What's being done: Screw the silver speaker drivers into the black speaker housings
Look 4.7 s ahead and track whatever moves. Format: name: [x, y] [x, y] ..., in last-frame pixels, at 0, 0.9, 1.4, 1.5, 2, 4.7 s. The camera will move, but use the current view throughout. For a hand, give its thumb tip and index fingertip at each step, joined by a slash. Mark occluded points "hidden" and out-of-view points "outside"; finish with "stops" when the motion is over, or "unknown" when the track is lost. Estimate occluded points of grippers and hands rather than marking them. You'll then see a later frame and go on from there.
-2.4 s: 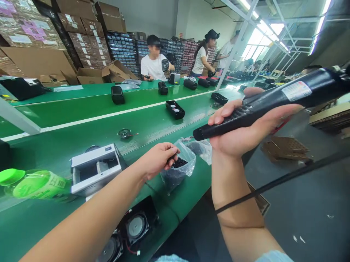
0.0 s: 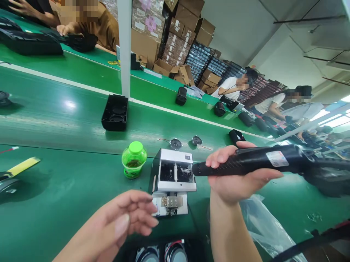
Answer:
black electric screwdriver: [254, 161] outside outside outside outside [215, 157]
left hand: [133, 205]/[150, 194] [239, 181]/[227, 194] [278, 195]/[275, 206] [278, 195]/[275, 204] [263, 196]/[254, 195] [115, 102]/[110, 99]

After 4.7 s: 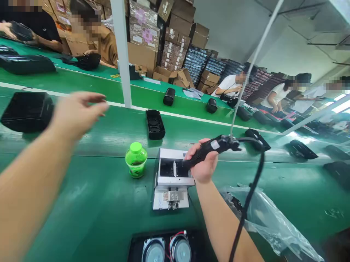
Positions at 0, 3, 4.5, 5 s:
black electric screwdriver: [207, 151] outside outside outside
right hand: [215, 151]/[199, 141] outside outside outside

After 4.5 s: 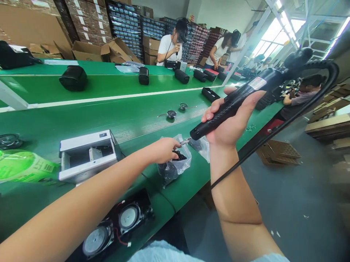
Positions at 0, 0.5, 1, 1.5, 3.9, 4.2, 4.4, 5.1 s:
black electric screwdriver: [241, 102] [229, 103] [238, 104] [257, 101] [61, 107] [88, 108] [94, 104] [227, 109]
right hand: [274, 90]/[228, 93] [261, 90]/[218, 95] [272, 91]/[228, 93] [304, 92]/[241, 83] [51, 91]/[62, 102] [87, 92]/[89, 96] [99, 83]/[94, 90] [268, 98]/[215, 94]

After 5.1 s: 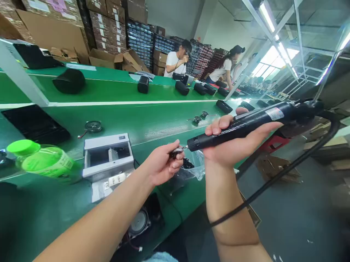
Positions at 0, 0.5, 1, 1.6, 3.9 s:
black electric screwdriver: [249, 124] [266, 125] [261, 125] [258, 125] [198, 141]
left hand: [179, 140]/[179, 148] [188, 140]/[188, 148] [189, 135]/[192, 146] [195, 151]/[193, 154] [124, 138]/[118, 140]
right hand: [287, 118]/[238, 110] [298, 122]/[253, 113] [294, 122]/[247, 114] [295, 120]/[250, 114] [224, 126]/[194, 130]

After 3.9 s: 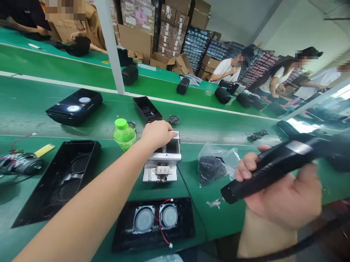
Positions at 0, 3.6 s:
black electric screwdriver: [276, 166] [232, 174]
black speaker housing with two silver drivers: [156, 221] [133, 218]
left hand: [175, 132]/[169, 133] [106, 237]/[102, 208]
right hand: [344, 164]/[273, 151] [259, 185]/[222, 159]

